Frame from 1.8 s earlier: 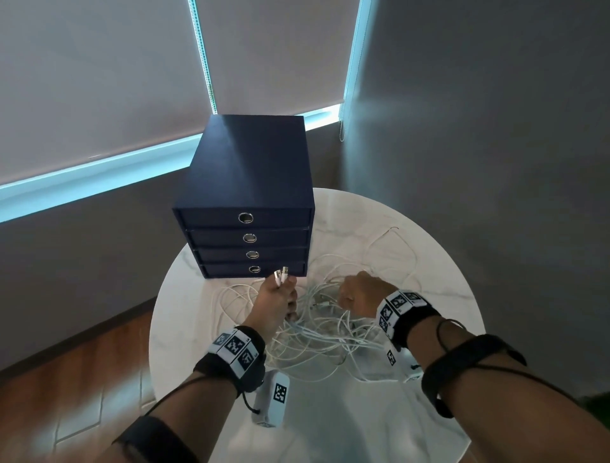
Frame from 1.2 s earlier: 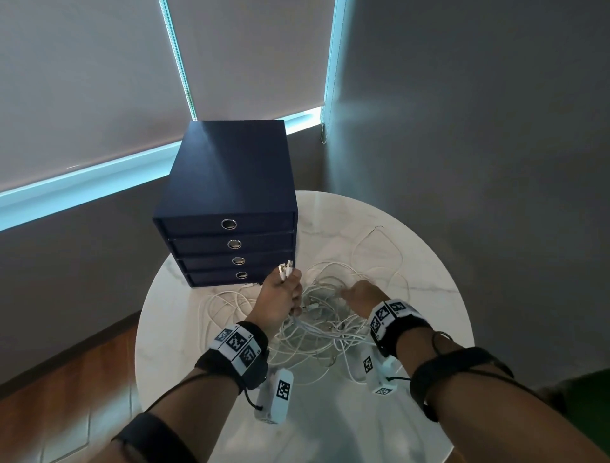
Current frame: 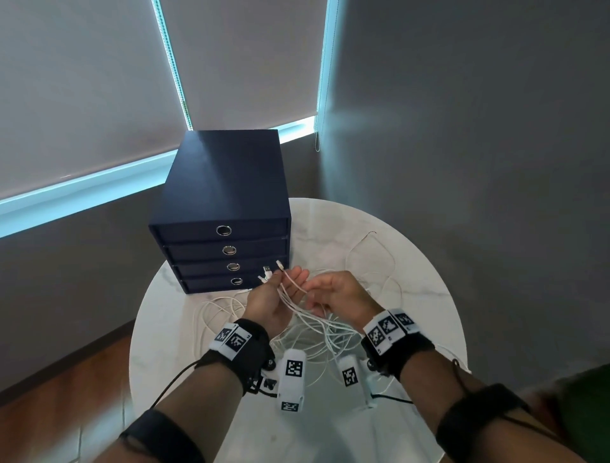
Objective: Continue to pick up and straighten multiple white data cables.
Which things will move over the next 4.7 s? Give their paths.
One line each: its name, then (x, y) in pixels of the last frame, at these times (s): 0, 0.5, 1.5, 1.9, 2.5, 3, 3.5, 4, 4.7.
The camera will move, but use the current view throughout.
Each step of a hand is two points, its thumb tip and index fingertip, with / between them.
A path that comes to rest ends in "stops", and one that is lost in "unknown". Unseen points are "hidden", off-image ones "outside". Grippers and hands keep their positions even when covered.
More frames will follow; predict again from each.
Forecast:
bundle of white data cables: (315, 323) (309, 321) (317, 329) (317, 330) (312, 337) (319, 333) (319, 330) (330, 309) (332, 289)
white data cable: (300, 286) (334, 295) (334, 219) (363, 240) (373, 172) (354, 248) (402, 229) hidden hidden
left hand: (279, 273)/(299, 272) (273, 267)/(286, 271) (301, 261)/(305, 274) (300, 263)/(300, 277) (297, 270)/(298, 284) (308, 265)/(312, 275) (292, 256)/(300, 265) (305, 237)/(313, 247) (253, 232)/(263, 242)
right hand: (310, 296)/(304, 293) (341, 300)/(341, 304) (345, 215)/(345, 208) (377, 250)/(372, 226) (403, 146)/(394, 154) (368, 245)/(378, 205) (424, 246)/(419, 257) (325, 282)/(324, 277) (435, 305)/(450, 317)

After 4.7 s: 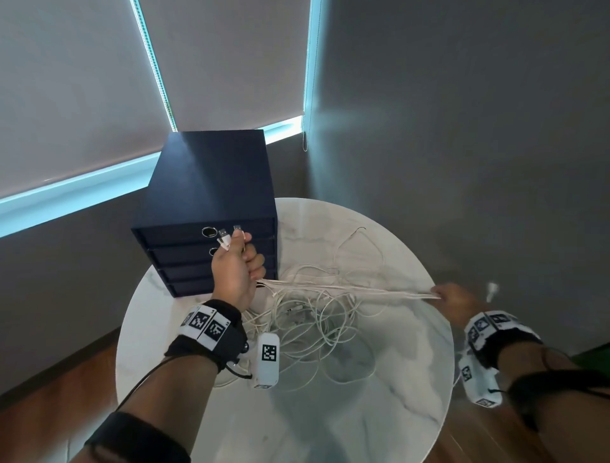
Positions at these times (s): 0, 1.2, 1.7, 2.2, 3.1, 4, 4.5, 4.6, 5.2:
bundle of white data cables: (319, 287) (298, 325) (302, 326) (283, 306) (313, 304) (280, 304) (311, 323) (317, 333) (309, 340)
left hand: (238, 233)/(249, 242) (286, 280)/(295, 273) (296, 278)/(304, 274) (274, 251)/(272, 255) (250, 238)/(252, 261) (286, 280)/(293, 284) (262, 279)/(264, 283) (271, 282)/(275, 292) (269, 284)/(275, 294)
right hand: (422, 300)/(436, 312) (278, 262)/(265, 254) (283, 263)/(269, 245) (283, 300)/(290, 320) (417, 315)/(428, 317) (280, 304)/(277, 303) (365, 335)/(377, 347) (378, 356)/(392, 363) (359, 326)/(355, 335)

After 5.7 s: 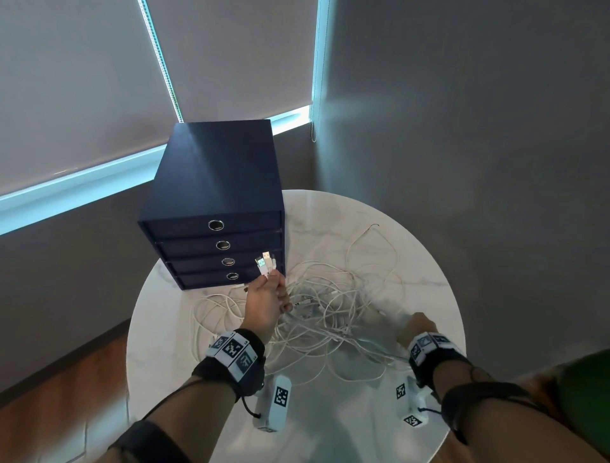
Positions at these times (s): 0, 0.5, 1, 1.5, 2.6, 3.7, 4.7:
bundle of white data cables: (319, 331) (337, 307) (332, 309) (331, 304) (317, 324) (306, 319) (307, 314)
white data cable: (379, 313) (358, 242) (345, 178) (386, 252) (366, 161) (292, 261) (316, 295)
left hand: (276, 274)/(282, 286) (303, 242)/(318, 254) (304, 251)/(319, 265) (302, 239)/(312, 257) (276, 268)/(287, 285) (276, 268)/(290, 276) (260, 258)/(273, 258)
right hand: (401, 332)/(407, 328) (369, 236)/(373, 237) (382, 113)/(396, 118) (387, 156)/(380, 154) (490, 61)/(474, 64) (307, 253)/(306, 266) (324, 296)/(322, 298)

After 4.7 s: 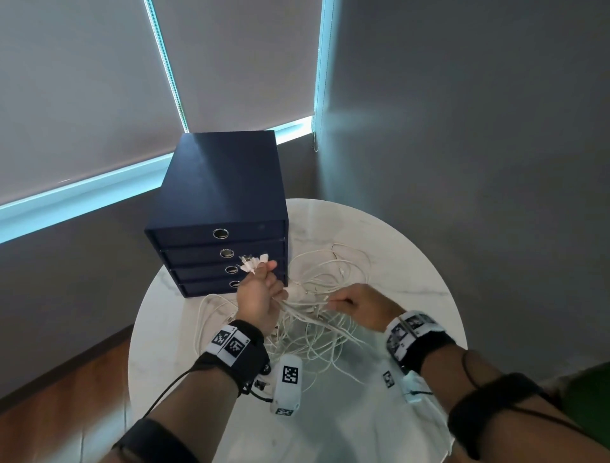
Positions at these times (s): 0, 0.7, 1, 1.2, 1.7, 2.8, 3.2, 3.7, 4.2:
bundle of white data cables: (310, 323) (315, 330) (338, 319) (311, 280) (323, 290) (301, 352) (302, 348) (321, 339) (305, 327)
white data cable: (319, 304) (455, 290) hidden hidden hidden hidden hidden hidden hidden
white data cable: hidden hidden hidden hidden hidden hidden (329, 323) (356, 248) (293, 270)
left hand: (264, 267)/(277, 267) (257, 262)/(270, 263) (296, 249)/(308, 254) (285, 234)/(296, 239) (234, 241)/(244, 246) (262, 278)/(262, 299) (269, 276)/(269, 297) (274, 267)/(280, 284) (280, 264)/(292, 276)
right hand: (327, 305)/(325, 307) (492, 296)/(497, 297) (349, 295)/(349, 281) (302, 291)/(314, 305) (447, 306)/(446, 314) (326, 320)/(326, 330) (334, 342)/(342, 337) (389, 191)/(393, 178) (298, 267)/(298, 269)

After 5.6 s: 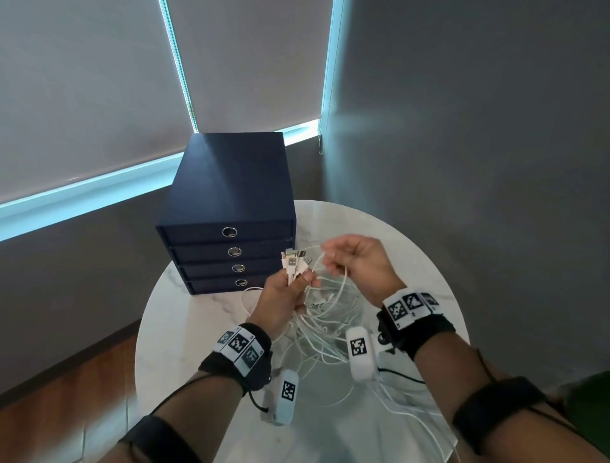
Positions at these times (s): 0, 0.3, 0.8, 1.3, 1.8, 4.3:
bundle of white data cables: (319, 336) (323, 337) (322, 345) (325, 345) (317, 350) (321, 332)
white data cable: (341, 277) (336, 241) (330, 231) (329, 276) (347, 205) (433, 362)
left hand: (310, 275)/(314, 281) (305, 273)/(305, 275) (306, 279)/(307, 286) (312, 276)/(309, 283) (300, 288)/(300, 291) (276, 242)/(287, 255)
right hand: (328, 253)/(323, 247) (360, 246)/(344, 234) (342, 221)/(333, 232) (330, 266)/(329, 252) (376, 176)/(366, 183) (485, 293)/(503, 297)

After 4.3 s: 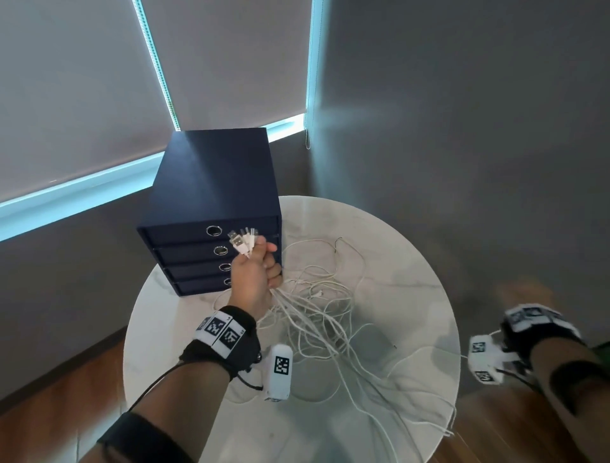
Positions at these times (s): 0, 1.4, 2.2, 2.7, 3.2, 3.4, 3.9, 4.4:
bundle of white data cables: (310, 327) (331, 299) (298, 300) (317, 327) (286, 356) (271, 352) (298, 334) (310, 337)
white data cable: hidden hidden hidden hidden hidden (277, 300) (272, 210) (345, 144)
left hand: (261, 239)/(273, 251) (260, 246)/(264, 261) (268, 251)/(267, 263) (270, 269)/(259, 288) (233, 291)/(229, 307) (227, 284)/(219, 301) (264, 262)/(275, 267) (285, 262)/(292, 265)
right hand: (469, 280)/(487, 283) (467, 297)/(468, 299) (304, 313)/(313, 324) (375, 335)/(389, 337) (293, 280)/(315, 296) (273, 302)/(287, 305) (284, 199)/(279, 212) (384, 126)/(374, 136)

